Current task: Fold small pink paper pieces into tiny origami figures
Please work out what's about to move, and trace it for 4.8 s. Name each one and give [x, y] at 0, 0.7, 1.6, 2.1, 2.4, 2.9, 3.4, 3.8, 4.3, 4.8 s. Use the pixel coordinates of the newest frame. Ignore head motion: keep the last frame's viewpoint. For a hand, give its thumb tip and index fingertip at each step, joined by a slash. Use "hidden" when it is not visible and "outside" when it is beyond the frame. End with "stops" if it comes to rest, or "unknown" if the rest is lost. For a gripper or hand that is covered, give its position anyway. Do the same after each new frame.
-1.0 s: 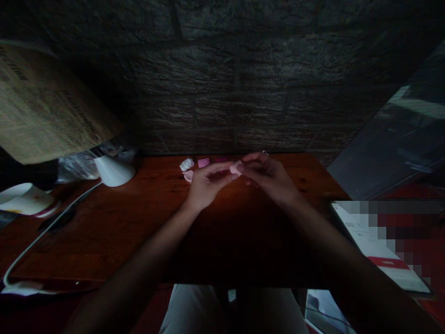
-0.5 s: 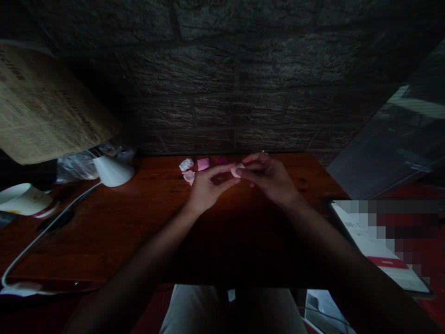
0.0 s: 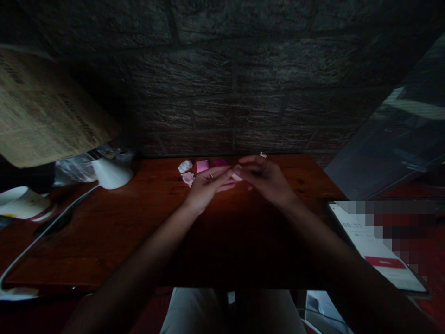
right hand: [233, 173]/[239, 164] [230, 179]/[237, 165] [235, 177]/[238, 164] [240, 167]/[241, 160] [239, 169]/[240, 163] [239, 169]/[239, 164] [238, 173]/[238, 165] [234, 179]/[236, 165] [234, 177]/[237, 169] [237, 170]/[236, 177]

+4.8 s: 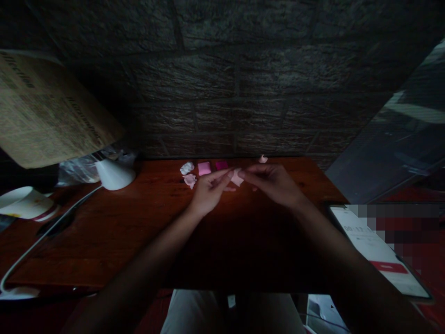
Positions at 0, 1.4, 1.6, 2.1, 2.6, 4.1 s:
pale pink origami paper: [237, 177] [234, 190] [233, 192] [234, 195] [234, 196] [230, 192]
left hand: [234, 175]/[237, 169] [232, 185]/[236, 185] [231, 188]/[236, 189] [232, 192]/[234, 191] [231, 193]/[233, 181] [227, 187]/[231, 188]
right hand: [239, 173]/[239, 180] [240, 186]/[234, 190] [239, 188]/[234, 191] [240, 189]/[234, 191] [233, 191]/[228, 193] [227, 198]/[229, 199]

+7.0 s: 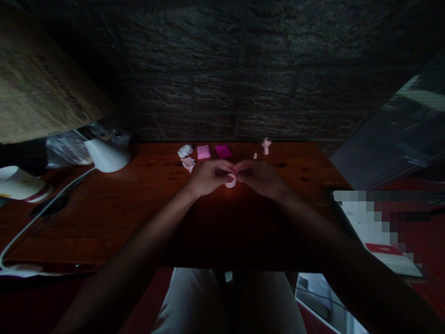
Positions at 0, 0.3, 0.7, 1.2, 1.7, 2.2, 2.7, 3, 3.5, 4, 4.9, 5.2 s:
pale pink origami paper: [231, 180] [231, 179] [231, 181] [233, 175] [232, 168] [232, 164] [232, 164] [233, 165] [233, 163] [233, 154] stops
left hand: [233, 179]/[236, 171] [232, 178]/[235, 169] [231, 179]/[236, 176] [229, 171]/[235, 169] [227, 164]/[232, 162] [227, 163]/[237, 157] [226, 162]/[235, 156] [225, 160]/[235, 157] [226, 161]/[235, 156] [226, 157]/[224, 146] [237, 161]/[231, 148] [233, 158]/[228, 145]
right hand: [235, 176]/[231, 174] [233, 175]/[233, 171] [231, 175]/[234, 173] [234, 173]/[231, 174] [237, 171]/[232, 160] [236, 169]/[235, 163] [237, 169]/[234, 162] [237, 171]/[234, 159] [236, 176]/[231, 150] [235, 167]/[235, 141] [232, 168]/[230, 151] [231, 168]/[231, 150]

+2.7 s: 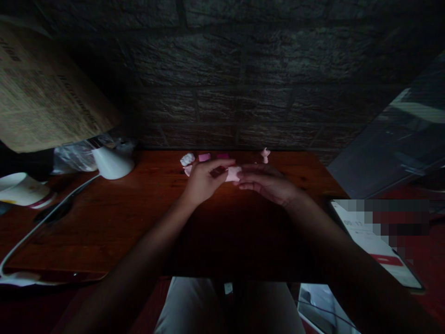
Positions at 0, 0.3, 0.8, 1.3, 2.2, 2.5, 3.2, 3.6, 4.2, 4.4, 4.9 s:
pale pink origami paper: [234, 173] [234, 174] [235, 173] [235, 164] [235, 166] [236, 166] [235, 165] [233, 165] [233, 167] stops
left hand: [228, 172]/[236, 166] [226, 170]/[236, 167] [228, 170]/[236, 167] [227, 167]/[226, 156] [238, 171]/[233, 158] [235, 168]/[230, 156] [235, 168]/[231, 159] [236, 167]/[230, 156] [238, 169]/[232, 159] [238, 166]/[232, 159] [234, 164]/[230, 157]
right hand: [238, 178]/[236, 172] [238, 180]/[235, 169] [237, 185]/[233, 161] [236, 177]/[237, 152] [233, 178]/[232, 161] [233, 177]/[233, 161] [233, 176]/[231, 162] [232, 179]/[230, 160] [235, 175]/[226, 161] [234, 176]/[229, 159] [236, 168]/[231, 164]

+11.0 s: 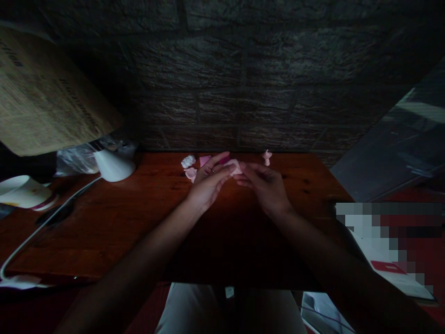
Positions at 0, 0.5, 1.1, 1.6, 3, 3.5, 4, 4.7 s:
right hand: [239, 164]/[236, 168] [241, 163]/[238, 168] [242, 163]/[239, 164] [238, 169]/[234, 165] [237, 171]/[233, 166] [237, 170]/[233, 166] [240, 165]/[236, 166] [232, 174]/[233, 159]

